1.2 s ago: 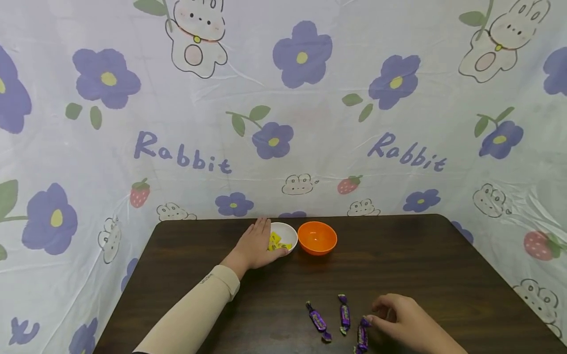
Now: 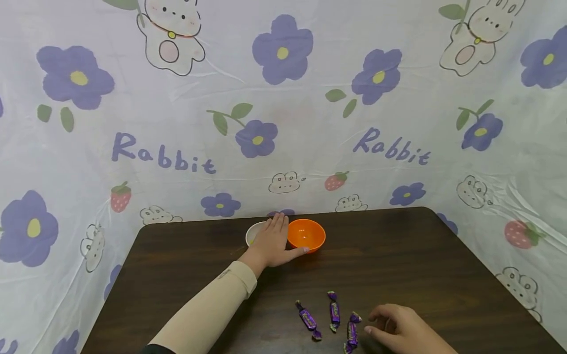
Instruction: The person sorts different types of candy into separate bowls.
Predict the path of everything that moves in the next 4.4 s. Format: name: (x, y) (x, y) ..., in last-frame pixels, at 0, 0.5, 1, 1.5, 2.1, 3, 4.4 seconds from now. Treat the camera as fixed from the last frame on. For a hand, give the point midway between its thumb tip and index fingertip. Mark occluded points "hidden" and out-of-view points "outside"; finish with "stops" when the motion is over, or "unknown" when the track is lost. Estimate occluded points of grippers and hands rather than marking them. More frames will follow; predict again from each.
purple wrapped candy: (352, 333) (352, 333) (352, 333) (352, 333) (349, 331) (350, 328) (331, 268)
right hand: (363, 313) (362, 313) (359, 315) (354, 320) (348, 319) (347, 318) (330, 261)

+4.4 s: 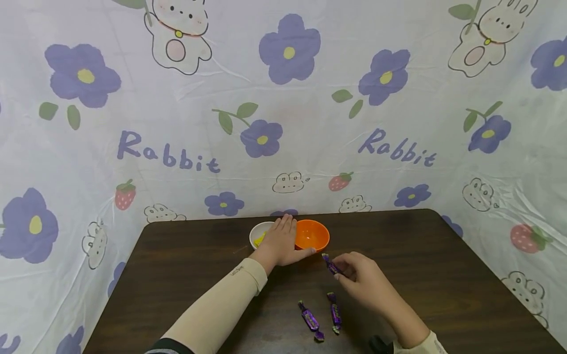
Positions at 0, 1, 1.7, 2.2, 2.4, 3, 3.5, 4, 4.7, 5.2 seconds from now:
purple wrapped candy: (335, 269) (321, 241) (308, 241) stops
right hand: (334, 262) (322, 238) (319, 238) (327, 254) (332, 261) (338, 290) (342, 299) (345, 312) (341, 317) (338, 314)

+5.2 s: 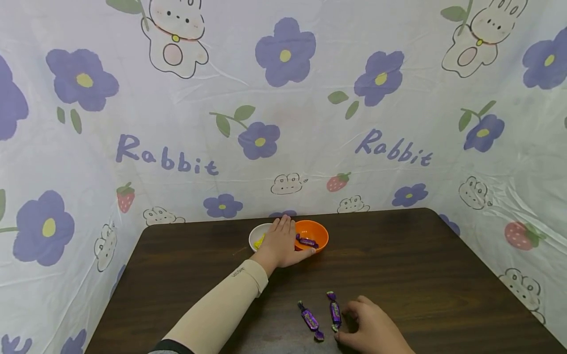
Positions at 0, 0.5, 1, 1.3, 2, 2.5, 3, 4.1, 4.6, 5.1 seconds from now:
purple wrapped candy: (335, 313) (333, 310) (332, 307) (328, 306) (325, 309) (325, 301) (328, 282) (331, 246) (320, 233) (307, 242)
right hand: (337, 314) (333, 310) (330, 301) (329, 299) (324, 302) (325, 294) (326, 277) (330, 241) (321, 230) (317, 231)

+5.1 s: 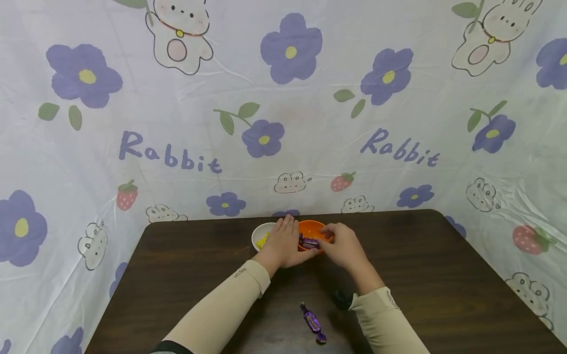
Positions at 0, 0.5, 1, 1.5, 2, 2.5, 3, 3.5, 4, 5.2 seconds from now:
right hand: (320, 231) (323, 245) (325, 256) (329, 270) (334, 286) (330, 305) (329, 316) (326, 319) (321, 320) (303, 313)

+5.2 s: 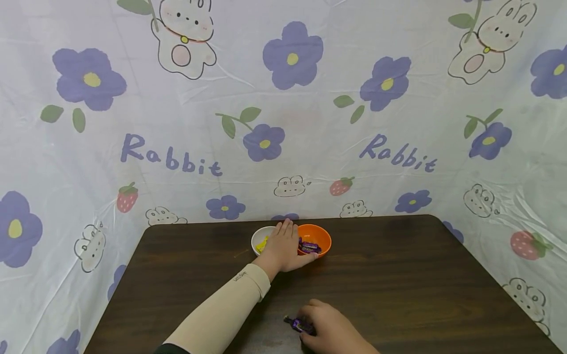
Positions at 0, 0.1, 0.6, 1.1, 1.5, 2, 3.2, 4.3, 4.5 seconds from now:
purple wrapped candy: (300, 325) (298, 325) (292, 330) (299, 323) (308, 309) (322, 293) (338, 269) (329, 250) (328, 246)
right hand: (302, 316) (301, 317) (297, 321) (302, 313) (309, 299) (323, 284) (338, 263) (327, 245) (325, 241)

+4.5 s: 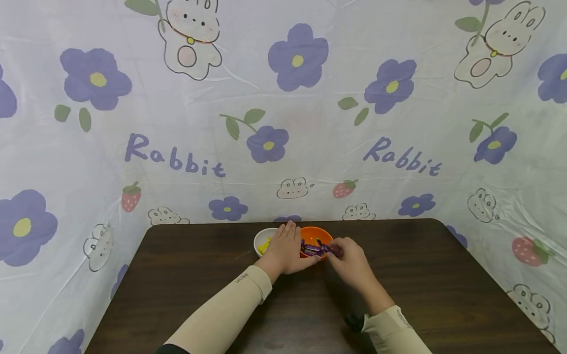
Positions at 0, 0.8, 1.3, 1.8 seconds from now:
purple wrapped candy: (330, 249) (315, 250) stops

